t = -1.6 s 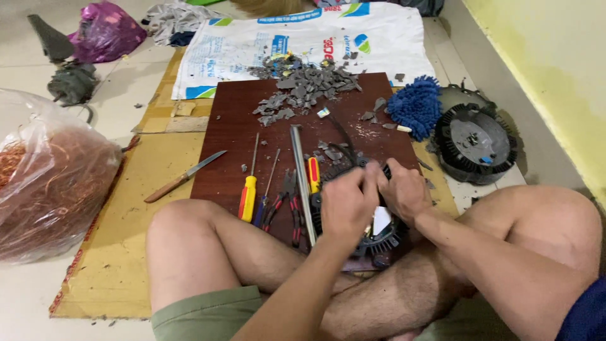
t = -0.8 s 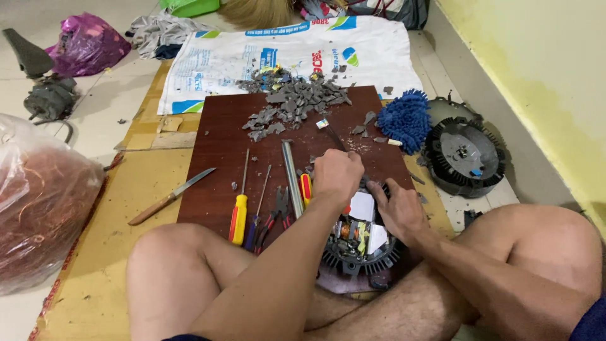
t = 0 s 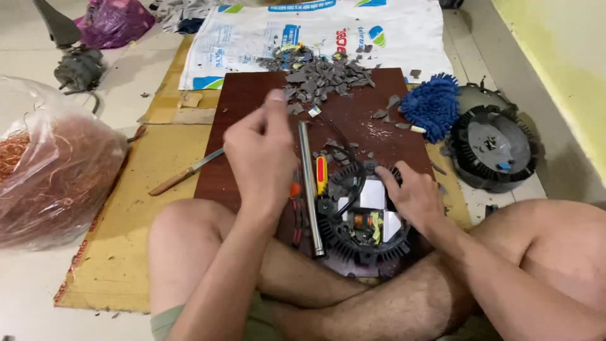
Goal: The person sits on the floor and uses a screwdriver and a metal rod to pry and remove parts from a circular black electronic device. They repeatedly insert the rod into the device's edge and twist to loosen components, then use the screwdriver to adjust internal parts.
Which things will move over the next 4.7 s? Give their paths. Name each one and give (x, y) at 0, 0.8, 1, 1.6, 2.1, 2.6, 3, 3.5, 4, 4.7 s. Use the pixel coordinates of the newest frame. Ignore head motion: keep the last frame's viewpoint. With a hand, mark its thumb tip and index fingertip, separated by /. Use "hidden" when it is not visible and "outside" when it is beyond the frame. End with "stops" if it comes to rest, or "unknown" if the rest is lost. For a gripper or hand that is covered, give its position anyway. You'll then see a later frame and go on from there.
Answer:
blue and orange screwdriver: (294, 188) (311, 264) (323, 284) (307, 307) (330, 276) (319, 244) (321, 244) (322, 245) (319, 246) (326, 249)
left hand: (274, 95)/(289, 146) (300, 181)/(306, 203) (320, 208)/(331, 226) (308, 225)/(308, 253) (350, 211)/(355, 223) (367, 271)/(359, 228) (370, 271)/(364, 225) (368, 275)/(362, 237) (368, 278)/(364, 228) (331, 241)/(314, 241)
right hand: (379, 170)/(391, 173) (364, 192)/(359, 191) (347, 212)/(340, 228) (328, 267)/(316, 260) (376, 227)/(335, 237) (350, 236)/(339, 231) (348, 246)/(346, 238) (355, 236)/(351, 230) (353, 241)/(340, 230) (342, 250)/(336, 249)

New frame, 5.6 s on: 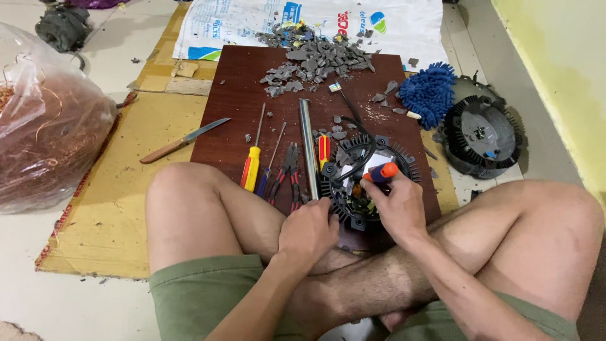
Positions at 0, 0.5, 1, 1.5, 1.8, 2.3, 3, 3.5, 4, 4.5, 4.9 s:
blue and orange screwdriver: (379, 174) (400, 172) (401, 173) (387, 176) (382, 178) (373, 176) (372, 175) (375, 172) (370, 171) stops
shiny metal rod: (309, 156) (307, 157) (306, 156) (305, 158) (305, 158) (305, 153) (410, 165) (376, 160) (374, 172) (387, 166) (384, 160)
left hand: (336, 218)/(328, 215) (333, 219)/(325, 219) (332, 218)/(325, 219) (332, 217)/(323, 218) (333, 218)/(324, 218) (317, 207)/(306, 187) (371, 234)/(353, 248) (345, 220)/(326, 232) (348, 233)/(328, 244) (360, 229)/(339, 245) (356, 234)/(332, 243)
right hand: (365, 185)/(371, 176) (374, 181)/(382, 180) (375, 180)/(385, 173) (367, 184)/(374, 175) (362, 185)/(368, 175) (355, 181)/(364, 177) (357, 184)/(373, 181) (361, 181)/(367, 177) (354, 182)/(358, 180) (353, 179)/(368, 170) (356, 178)/(362, 174)

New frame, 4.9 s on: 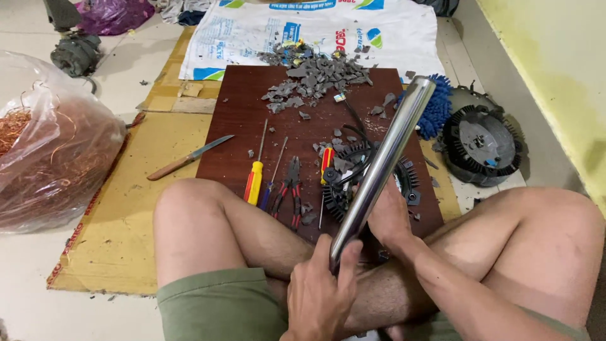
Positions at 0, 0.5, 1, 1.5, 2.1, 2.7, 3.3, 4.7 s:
round black finned device with exposed circuit board: (367, 187) (367, 187) (367, 187) (367, 187) (374, 185) (365, 192) (376, 208) (357, 211)
blue and orange screwdriver: (366, 182) (368, 181) (370, 180) (375, 180) (369, 183) (336, 210) hidden hidden
shiny metal rod: (381, 174) (365, 190) (353, 177) (360, 190) (303, 144) (313, 150) stops
left hand: (357, 246)/(334, 256) (347, 237)/(330, 255) (333, 247)/(314, 261) (342, 242)/(332, 257) (293, 172)/(286, 168) (344, 198)/(343, 208) (363, 204)/(357, 217) (361, 190)/(353, 200)
right hand: (356, 191)/(363, 187) (361, 197)/(363, 185) (359, 190)/(370, 179) (365, 191)/(370, 180) (390, 153)/(397, 158) (378, 169)/(396, 141) (382, 163)/(402, 167) (399, 162)/(398, 172)

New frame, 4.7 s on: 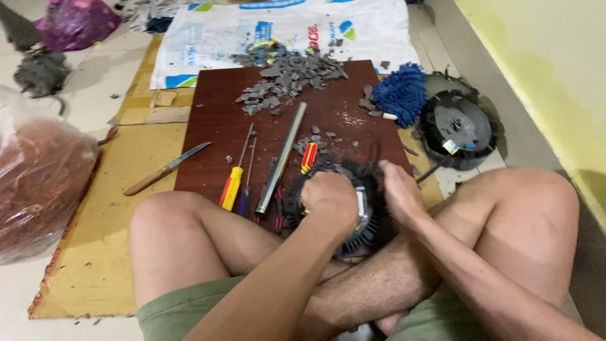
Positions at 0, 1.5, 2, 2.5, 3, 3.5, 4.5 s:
round black finned device with exposed circuit board: (339, 206) (337, 204) (333, 201) (333, 194) (333, 189) (336, 196) (331, 198)
left hand: (341, 185)/(336, 195) (313, 187)/(305, 200) (316, 194)/(303, 204) (302, 178)/(297, 192) (305, 174)/(292, 193) (308, 177)/(303, 194) (311, 192)/(305, 201)
right hand: (375, 154)/(377, 164) (356, 156)/(363, 171) (350, 151)/(359, 165) (347, 147)/(355, 159) (346, 145)/(355, 160) (355, 151)/(361, 168) (322, 188)/(325, 178)

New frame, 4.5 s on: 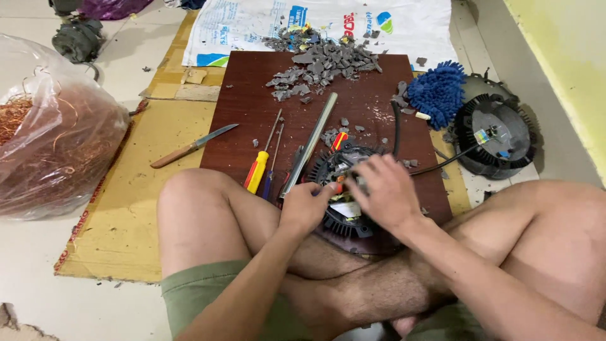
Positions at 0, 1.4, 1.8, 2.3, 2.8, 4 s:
round black finned device with exposed circuit board: (357, 192) (352, 194) (357, 187) (355, 186) (385, 186) (387, 186)
blue and orange screwdriver: (332, 189) (316, 195) (323, 175) (311, 175) (277, 194) (277, 194)
thin screwdriver with dark blue handle: (273, 166) (273, 166) (273, 166) (273, 166) (281, 146) (330, 173)
left hand: (337, 185)/(329, 193) (331, 194)/(322, 199) (319, 160)/(313, 169) (309, 149)/(299, 165) (271, 168)/(264, 170) (318, 182)/(307, 177)
right hand: (348, 181)/(352, 172) (352, 183)/(352, 162) (383, 139)/(384, 152) (376, 137)/(379, 150) (421, 140)/(420, 157) (420, 140)/(419, 158)

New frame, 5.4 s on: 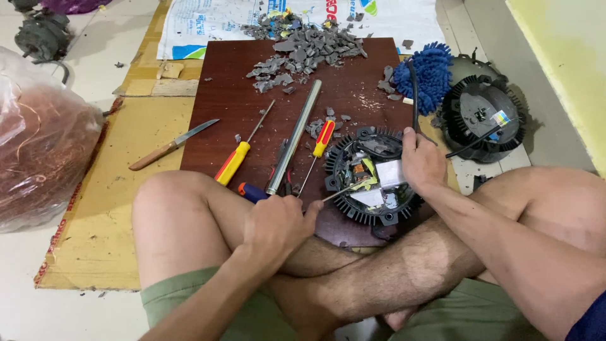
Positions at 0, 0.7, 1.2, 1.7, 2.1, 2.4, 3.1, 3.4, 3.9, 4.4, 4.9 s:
thin screwdriver with dark blue handle: (327, 199) (322, 186) (334, 154) (301, 165) (318, 198) (323, 197) (325, 200) (324, 200) (312, 201) (309, 206) (315, 203)
left hand: (318, 207)/(298, 212) (320, 185)/(298, 193) (329, 158)/(306, 190) (320, 171)/(304, 182) (320, 197)/(307, 208) (318, 196)/(307, 210) (318, 201)/(305, 212) stops
right hand: (407, 129)/(406, 146) (406, 129)/(405, 146) (409, 128)/(406, 145) (359, 185)/(369, 159) (360, 167)/(366, 155) (358, 162)/(364, 153) (357, 158)/(362, 147) (363, 142)/(368, 141) (358, 154)/(365, 146) (359, 149)/(365, 148) (348, 151)/(351, 158)

